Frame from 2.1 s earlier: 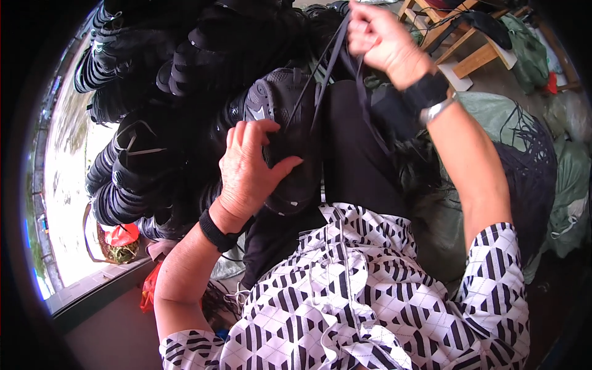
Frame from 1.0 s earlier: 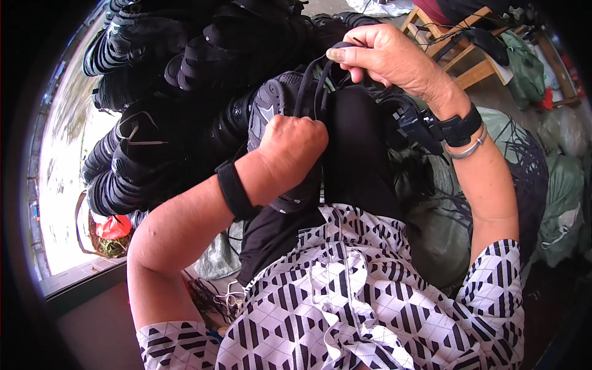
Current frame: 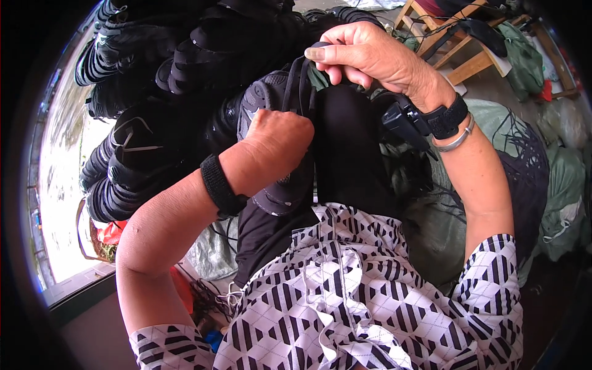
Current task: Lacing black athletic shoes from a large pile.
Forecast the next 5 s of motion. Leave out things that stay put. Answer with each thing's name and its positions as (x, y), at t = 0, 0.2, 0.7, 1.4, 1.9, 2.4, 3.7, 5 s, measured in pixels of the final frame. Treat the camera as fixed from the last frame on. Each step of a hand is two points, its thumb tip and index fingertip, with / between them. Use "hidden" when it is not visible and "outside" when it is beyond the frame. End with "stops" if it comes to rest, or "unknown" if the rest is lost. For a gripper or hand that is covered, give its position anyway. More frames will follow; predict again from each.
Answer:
dark flat shoelace: (298, 79) (299, 79) (294, 70) (288, 125) (290, 133) (263, 148) (287, 141) (289, 147)
left hand: (289, 148)/(290, 144) (297, 147)/(291, 140) (296, 177)/(307, 163) (295, 152)/(296, 142) (146, 93)/(143, 103) (75, 223)/(74, 215) (249, 133)/(258, 140) (271, 133)/(275, 126)
right hand: (309, 55)/(324, 68) (311, 53)/(324, 67) outside/(309, 2) (295, 92)/(299, 79) (451, 89)/(450, 104) (452, 134)/(451, 136) (318, 139)/(322, 138) (325, 140)/(315, 128)

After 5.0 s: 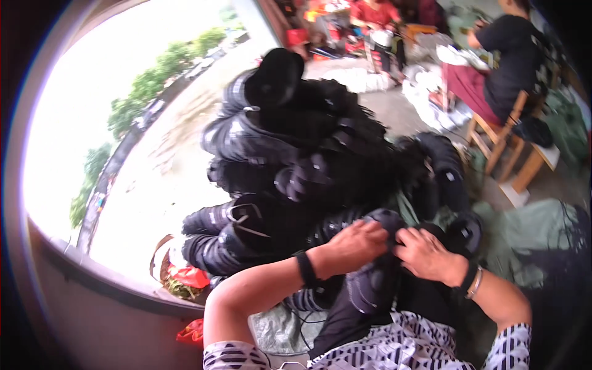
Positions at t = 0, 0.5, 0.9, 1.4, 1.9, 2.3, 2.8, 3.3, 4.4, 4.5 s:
dark flat shoelace: (381, 264) (376, 264) (380, 263) (378, 267) (371, 265) (365, 264) (376, 251) (380, 250) stops
left hand: (370, 252)/(374, 247) (375, 255)/(373, 249) (390, 230)/(395, 225) (392, 255)/(392, 249) (381, 250)/(371, 244) (367, 233)/(366, 235) (247, 184)/(249, 182) (228, 221)/(231, 216) (350, 261)/(354, 257) (350, 260)/(354, 256)
right hand: (407, 261)/(402, 252) (407, 261)/(402, 249) (406, 262)/(402, 253) (403, 262)/(403, 256) (392, 256)/(395, 253) (366, 262)/(363, 255) (465, 209)/(457, 207) (515, 196)/(512, 193) (421, 257)/(419, 256) (425, 246)/(422, 244)

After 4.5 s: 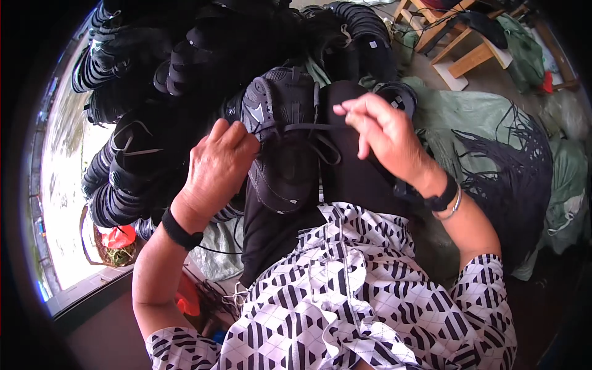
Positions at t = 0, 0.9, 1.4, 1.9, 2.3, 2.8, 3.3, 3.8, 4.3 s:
dark flat shoelace: (289, 129) (288, 131) (289, 136) (287, 135) (275, 138) (276, 140) (286, 140) stops
left hand: (250, 154)/(253, 146) (263, 148)/(247, 136) (261, 148)/(249, 147) (193, 102)/(198, 94) (153, 131)/(156, 123) (194, 145)/(193, 124) (251, 135)/(255, 145) (255, 142)/(258, 152) (264, 125)/(257, 125)
right hand: (354, 118)/(348, 117) (403, 80)/(393, 79) (343, 148)/(344, 143) (329, 145)/(325, 136) (325, 147)/(333, 140) (354, 107)/(344, 91) (320, 128)/(326, 127) (320, 132)/(321, 128) (329, 127)/(326, 125)

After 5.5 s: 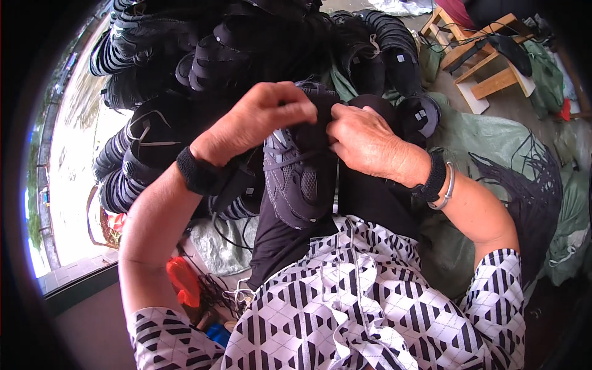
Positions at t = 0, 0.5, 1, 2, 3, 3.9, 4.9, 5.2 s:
dark flat shoelace: (301, 155) (294, 153) (319, 114) (324, 144) (317, 139) (304, 135) stops
left hand: (315, 109)/(308, 117) (306, 105)/(312, 107) (301, 76)/(324, 83) (297, 152)/(303, 141) (274, 134)/(267, 137) (184, 83)/(188, 94) (190, 142)/(195, 150) (256, 133)/(265, 129)
right hand: (340, 143)/(340, 138) (301, 125)/(303, 139) (428, 57)/(400, 76) (340, 112)/(346, 121) (429, 111)/(422, 113) (365, 157)/(366, 160) (394, 114)/(389, 120) (339, 143)/(334, 137)

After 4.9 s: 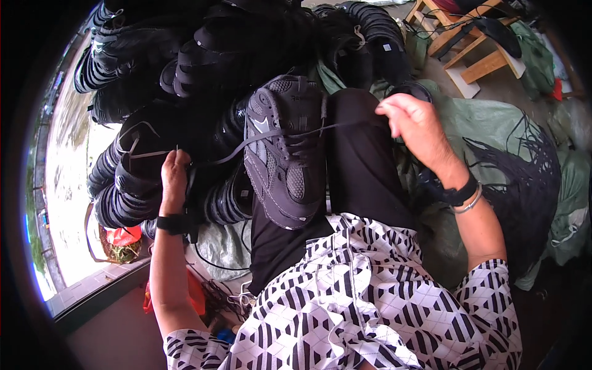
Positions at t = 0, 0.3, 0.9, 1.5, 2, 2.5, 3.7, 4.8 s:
dark flat shoelace: (291, 136) (295, 136) (294, 141) (292, 138) (292, 136) (266, 151) (275, 147) (292, 143)
left hand: (181, 150)/(187, 157) (245, 135)/(254, 131) (269, 155)/(257, 155) (263, 146)/(261, 140) (194, 140)/(193, 137) (117, 180)/(121, 173) (131, 175)/(131, 179) (251, 111)/(256, 126)
right hand: (384, 106)/(380, 112) (329, 139)/(325, 133) (327, 147)/(331, 137) (324, 137)/(326, 137) (352, 104)/(349, 108) (328, 131)/(328, 131) (318, 125)/(323, 122) (330, 134)/(323, 121)

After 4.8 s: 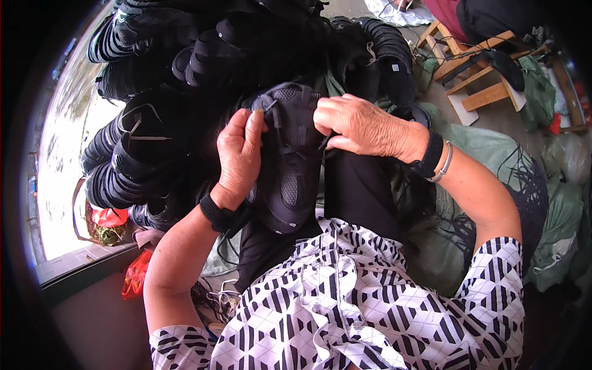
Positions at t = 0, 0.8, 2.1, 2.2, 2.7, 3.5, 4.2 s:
black athletic shoe upper: (290, 155) (297, 137) (297, 138) (300, 134) (305, 142) (317, 139) (314, 143)
dark flat shoelace: (296, 150) (330, 147) (334, 142) (339, 144) (326, 151) stops
left hand: (261, 113)/(263, 129) (286, 118)/(284, 126) (290, 132)/(284, 125) (287, 133)/(303, 108) (296, 137)/(289, 129) (305, 111)/(303, 109) (292, 112)/(298, 111)
right hand: (333, 146)/(329, 133) (333, 102)/(333, 105) (359, 103)/(347, 103) (359, 105)/(347, 103) (355, 106)/(346, 106) (365, 100)/(353, 100) (362, 101)/(351, 100)

